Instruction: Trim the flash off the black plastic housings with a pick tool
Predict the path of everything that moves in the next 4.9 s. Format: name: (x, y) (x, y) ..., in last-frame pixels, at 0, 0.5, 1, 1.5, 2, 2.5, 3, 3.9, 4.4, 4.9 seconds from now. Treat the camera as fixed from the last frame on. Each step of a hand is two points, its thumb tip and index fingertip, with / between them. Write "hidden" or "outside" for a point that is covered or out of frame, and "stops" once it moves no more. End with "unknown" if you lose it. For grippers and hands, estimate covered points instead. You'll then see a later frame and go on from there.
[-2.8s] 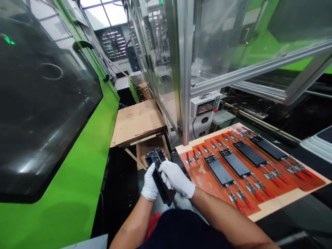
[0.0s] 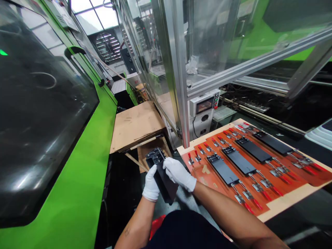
black plastic housing: (162, 176) (163, 176) (163, 175) (162, 175) (151, 157) (138, 156) (142, 157) (133, 161) (130, 165) (133, 164)
thin metal pick tool: (162, 154) (162, 154) (163, 154) (169, 160) (163, 164) (170, 160) (164, 163) (165, 174) (166, 171) (160, 178)
left hand: (157, 166)/(162, 164) (157, 167)/(161, 164) (158, 163)/(162, 163) (156, 166)/(161, 163) (157, 157)/(137, 143) (150, 163)/(123, 149) (139, 157)/(135, 146) (104, 158)/(122, 137) (101, 163)/(118, 141) (105, 159)/(124, 141)

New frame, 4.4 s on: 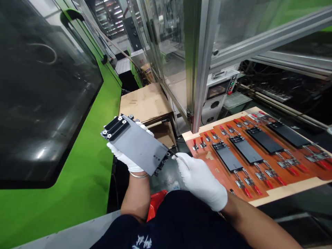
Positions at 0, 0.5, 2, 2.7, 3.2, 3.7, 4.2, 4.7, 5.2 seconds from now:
black plastic housing: (136, 145) (139, 144) (135, 144) (139, 143) (143, 146) (146, 149) (149, 148) (153, 146) (156, 143)
thin metal pick tool: (172, 154) (166, 159) (156, 170) (170, 157) (158, 164) (159, 161) (161, 162) (165, 165) (165, 153)
left hand: (107, 141)/(124, 120) (112, 138)/(130, 121) (107, 141)/(126, 121) (117, 137)/(136, 129) unknown
right hand: (179, 159)/(172, 163) (175, 165)/(171, 170) (160, 178)/(157, 188) (176, 161)/(172, 163) (174, 165)/(164, 168) (174, 166)/(165, 170) (175, 164)/(170, 169) (176, 162)/(173, 169) (177, 158)/(172, 164)

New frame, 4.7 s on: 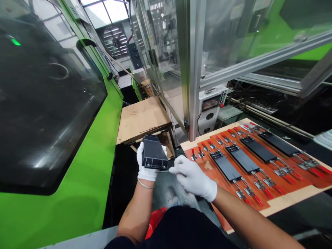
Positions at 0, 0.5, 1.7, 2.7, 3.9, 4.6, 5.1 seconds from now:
black plastic housing: (154, 153) (157, 150) (162, 147) (148, 143) (136, 142) stops
thin metal pick tool: (165, 171) (166, 159) (163, 154) (176, 153) (170, 162) (163, 167) (163, 163)
left hand: (144, 142)/(153, 143) (146, 140)/(159, 142) (151, 137)/(164, 140) (134, 136)/(148, 130) (118, 141)/(132, 127) stops
right hand: (176, 168)/(173, 175) (177, 164)/(172, 169) (176, 159)/(169, 164) (184, 159)/(178, 164) (181, 170)/(173, 172) (178, 176)/(167, 173) (179, 173)/(168, 167)

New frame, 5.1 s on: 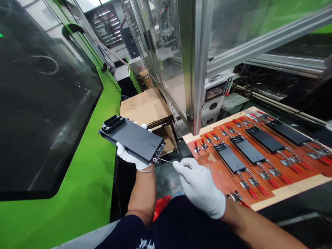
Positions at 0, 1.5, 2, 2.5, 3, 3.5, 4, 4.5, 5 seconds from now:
black plastic housing: (133, 139) (123, 144) (152, 145) (171, 149) (171, 157) (171, 159) (168, 158) (163, 159) (164, 159)
thin metal pick tool: (165, 160) hidden (169, 145) (179, 146) (178, 152) (180, 156) (176, 146) (173, 145) (172, 144)
left hand: (117, 142)/(127, 124) (108, 143)/(117, 131) (145, 139)/(154, 136) (166, 146)/(172, 147) (160, 136)/(167, 137) (164, 139)/(167, 139) (170, 145)/(169, 139) stops

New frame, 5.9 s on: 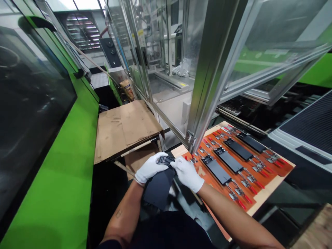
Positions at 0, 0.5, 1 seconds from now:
black plastic housing: (160, 183) (163, 185) (177, 184)
thin metal pick tool: (169, 163) (173, 165) (191, 178)
left hand: (169, 169)/(169, 157) (166, 167)/(164, 158) (176, 167)/(178, 161)
right hand: (172, 163)/(172, 169) (174, 167)/(173, 170) (178, 181)/(182, 178)

